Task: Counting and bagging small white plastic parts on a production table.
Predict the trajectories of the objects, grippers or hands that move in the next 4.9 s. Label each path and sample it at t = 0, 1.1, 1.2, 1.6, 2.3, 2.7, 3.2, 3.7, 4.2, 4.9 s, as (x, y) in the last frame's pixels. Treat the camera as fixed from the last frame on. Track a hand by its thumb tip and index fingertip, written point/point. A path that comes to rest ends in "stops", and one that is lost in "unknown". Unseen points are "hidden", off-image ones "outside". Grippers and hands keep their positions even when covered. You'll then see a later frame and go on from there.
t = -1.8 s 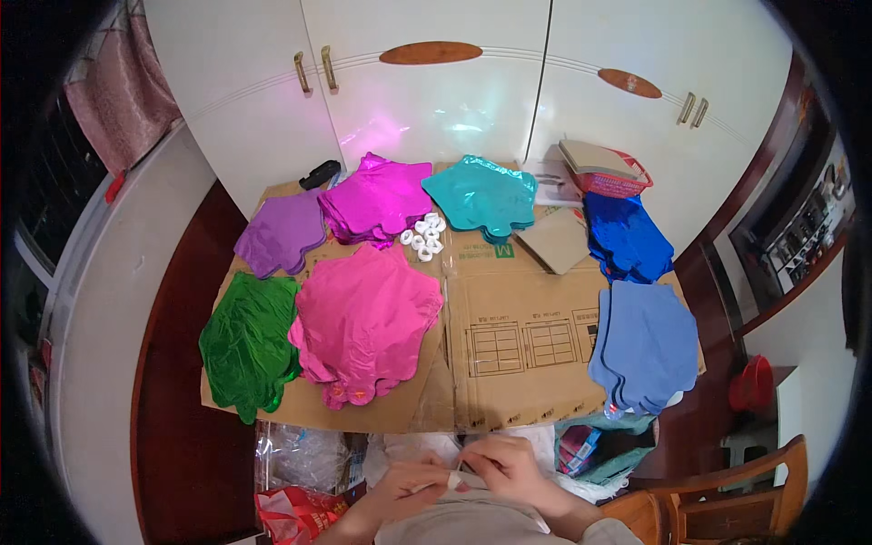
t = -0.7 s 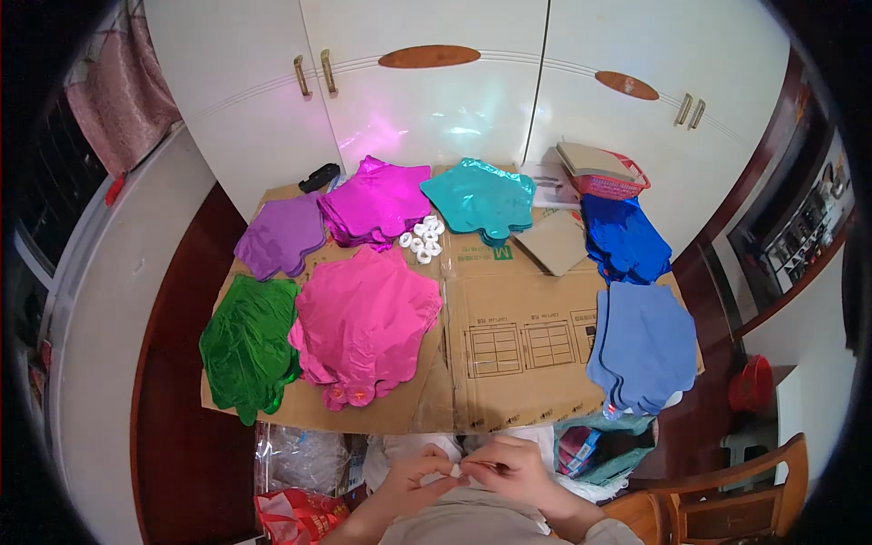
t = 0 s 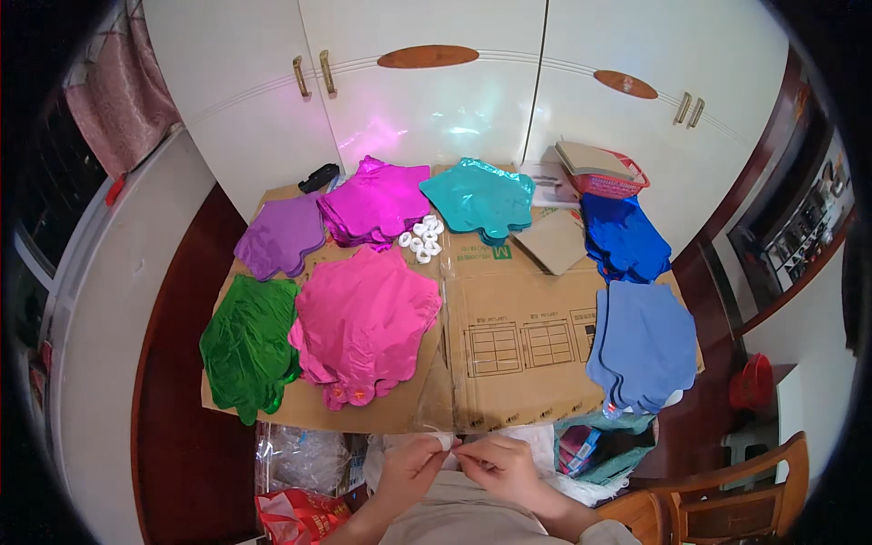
white ribbon coil: (446, 443) (457, 468) (455, 471) (446, 466) (449, 239) (451, 240) hidden hidden hidden hidden
left hand: (444, 455)/(450, 441) (454, 483)/(460, 471) (455, 487)/(458, 473) (447, 476)/(446, 459) (420, 513)/(432, 498) (434, 525)/(452, 510) (442, 514)/(456, 497) (449, 533)/(465, 517) outside/(464, 533) (354, 458)/(357, 458)
right hand: (464, 459)/(464, 449) (472, 467)/(452, 451) (470, 470)/(456, 456) (453, 470)/(454, 459) (450, 236)/(456, 240) (454, 232)/(460, 240) (497, 455)/(483, 451) (476, 481)/(477, 477) (468, 484)/(469, 481) (630, 406)/(629, 409)

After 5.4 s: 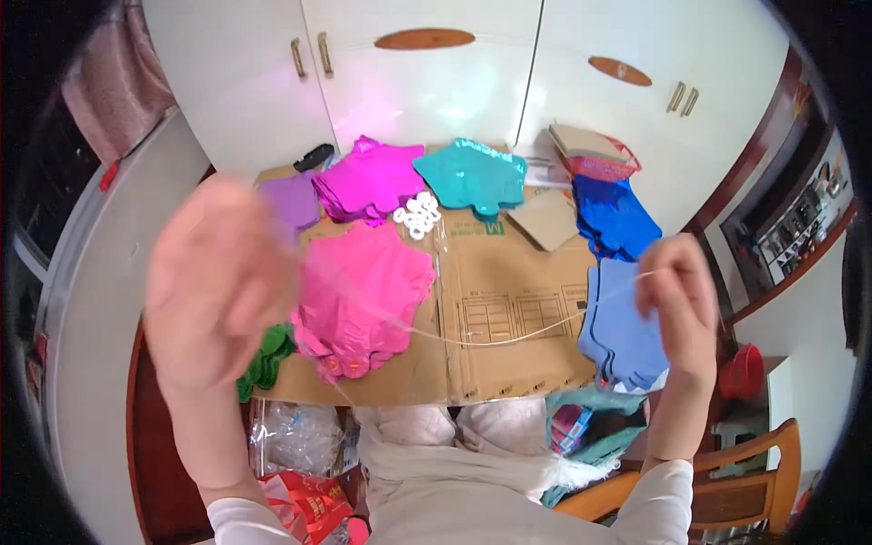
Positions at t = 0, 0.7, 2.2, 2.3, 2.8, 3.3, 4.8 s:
white ribbon coil: (470, 343) (474, 300) (393, 405) (405, 417) (420, 447) (351, 454) (341, 451)
left hand: (223, 222)/(256, 233) (427, 306)/(426, 321) (369, 387)/(369, 381) (384, 410)/(385, 405) (406, 440)/(408, 439) (333, 461)/(336, 455) (332, 456)/(336, 455)
right hand: (655, 275)/(652, 275) (554, 276)/(525, 300) (446, 444)/(441, 448) (458, 448)/(451, 451) (452, 441)/(441, 440) (387, 455)/(382, 451) (356, 456)/(352, 452)

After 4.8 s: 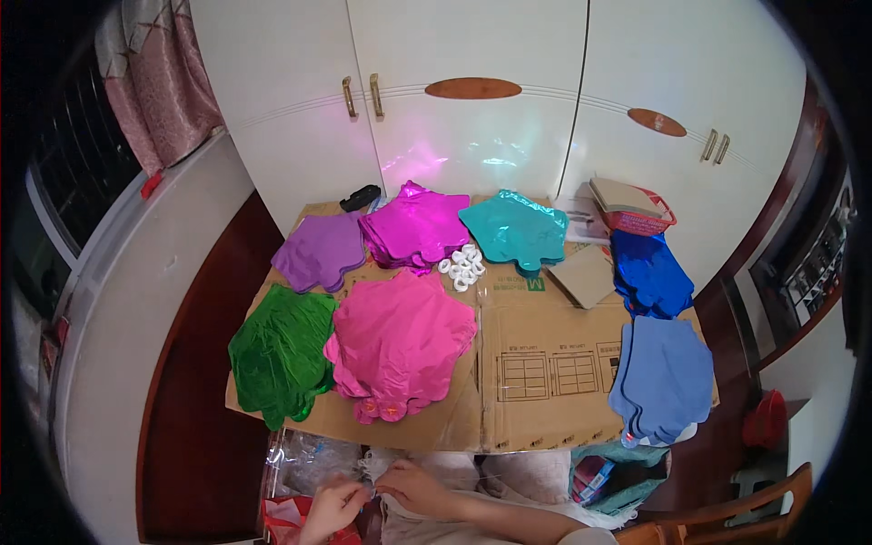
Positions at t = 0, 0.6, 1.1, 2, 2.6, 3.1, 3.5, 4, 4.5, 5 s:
white ribbon coil: (368, 486) (365, 488) (373, 485) (187, 410) (410, 478) (439, 517) (432, 493) (455, 506) (463, 505) (463, 497)
left hand: (359, 490)/(362, 489) (357, 484)/(359, 482) (371, 489)/(370, 483) (165, 421)/(180, 424) (403, 482)/(402, 475) (434, 519)/(438, 520) (431, 498)/(437, 491) (444, 510)/(454, 507) (451, 512)/(465, 505) (453, 500)/(465, 497)
right hand: (382, 492)/(379, 488) (386, 497)/(383, 495) (383, 492)/(383, 489) (503, 447)/(485, 450) (618, 461)/(634, 419) (473, 486)/(465, 485) (468, 502)/(459, 496) (480, 484)/(473, 478) stops

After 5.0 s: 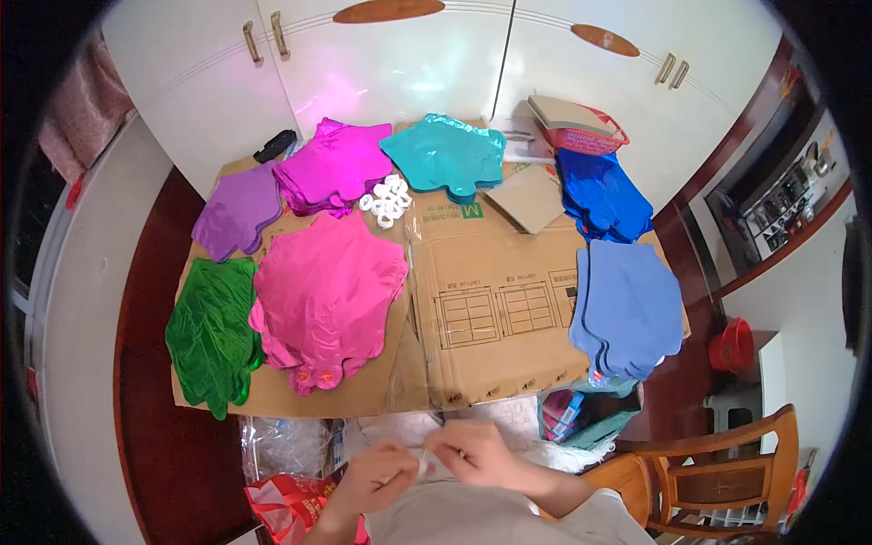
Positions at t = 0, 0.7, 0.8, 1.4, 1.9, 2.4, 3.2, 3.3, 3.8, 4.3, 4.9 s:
white ribbon coil: (421, 466) (414, 439) (418, 438) (416, 422) (420, 430) (421, 443) (380, 211) (371, 216) hidden hidden hidden
left hand: (411, 471)/(423, 466) (411, 451)/(422, 432) (413, 452)/(421, 435) (414, 434)/(421, 419) (425, 445)/(426, 435) (418, 449)/(400, 434) (335, 424)/(324, 419) (337, 430)/(327, 424) (397, 461)/(395, 455) (421, 458)/(416, 454) (425, 458)/(422, 447)
right hand: (431, 450)/(425, 446) (427, 459)/(422, 453) (435, 448)/(430, 442) (433, 429)/(427, 420) (429, 439)/(429, 425) (432, 447)/(425, 437) (381, 214)/(386, 213) (380, 219)/(381, 220) (456, 451)/(452, 447) (441, 453)/(441, 448) (451, 451)/(452, 446)

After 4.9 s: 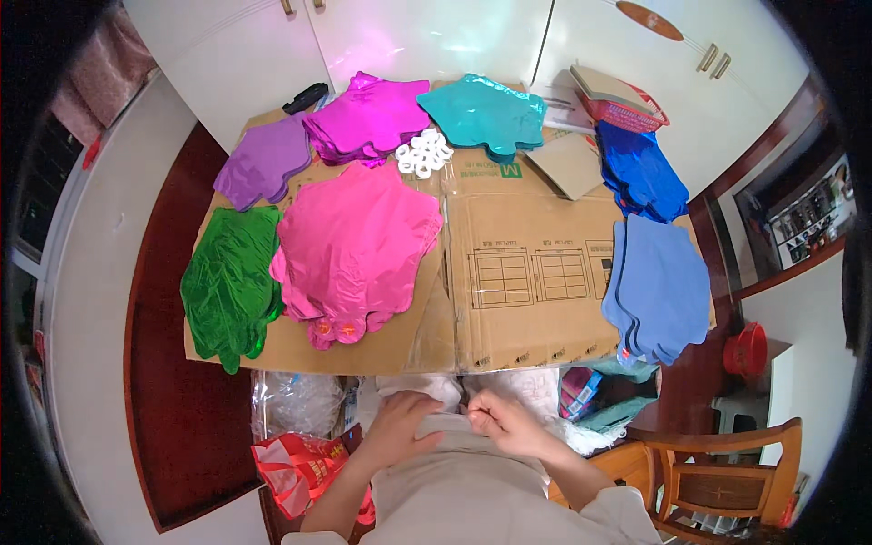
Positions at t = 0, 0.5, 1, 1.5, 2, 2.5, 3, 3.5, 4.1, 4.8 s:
white ribbon coil: (461, 416) (471, 288) (450, 191) (468, 373) (398, 421) (395, 388) (385, 397) (395, 425) (368, 452) (357, 446)
left hand: (443, 425)/(441, 412) (240, 330)/(237, 338) (106, 289)/(111, 296) (247, 391)/(236, 380) (363, 438)/(358, 431) (285, 392)/(286, 396) (332, 377)/(330, 371) (360, 414)/(363, 401) (342, 465)/(352, 455) (342, 450)/(347, 451)
right hand: (471, 419)/(472, 413) (711, 251)/(705, 256) (812, 220)/(810, 217) (745, 317)/(752, 295) (444, 430)/(439, 433) (532, 372)/(523, 383) (534, 439)/(527, 439) (483, 472)/(473, 475) (429, 426)/(421, 422) (386, 437)/(383, 430)

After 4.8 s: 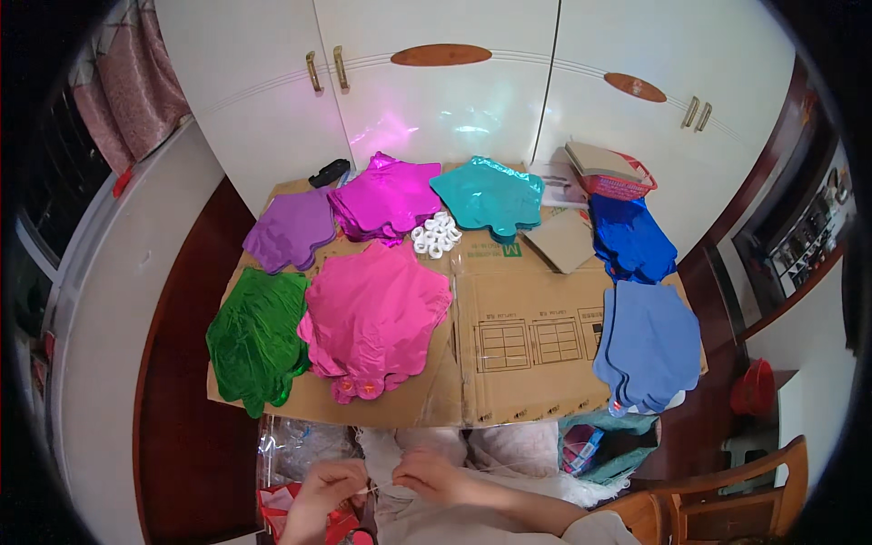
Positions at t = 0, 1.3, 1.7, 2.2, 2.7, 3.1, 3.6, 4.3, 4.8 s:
white ribbon coil: (372, 486) (327, 474) (152, 484) (278, 462) (414, 483) (423, 477) (458, 483) (430, 468) (430, 480)
left hand: (359, 487)/(364, 489) (315, 466)/(321, 466) (144, 488)/(150, 498) (282, 460)/(273, 459) (419, 499)/(410, 491) (420, 490)/(427, 487) (442, 483)/(452, 474) (436, 486)/(445, 476) (438, 494)/(447, 486)
right hand: (398, 482)/(396, 476) (390, 472)/(382, 467) (384, 466)/(373, 459) (637, 430)/(637, 424) (490, 510)/(480, 464) (455, 479)/(451, 478) (463, 480)/(456, 477) (460, 494)/(452, 491) (462, 482)/(455, 476)

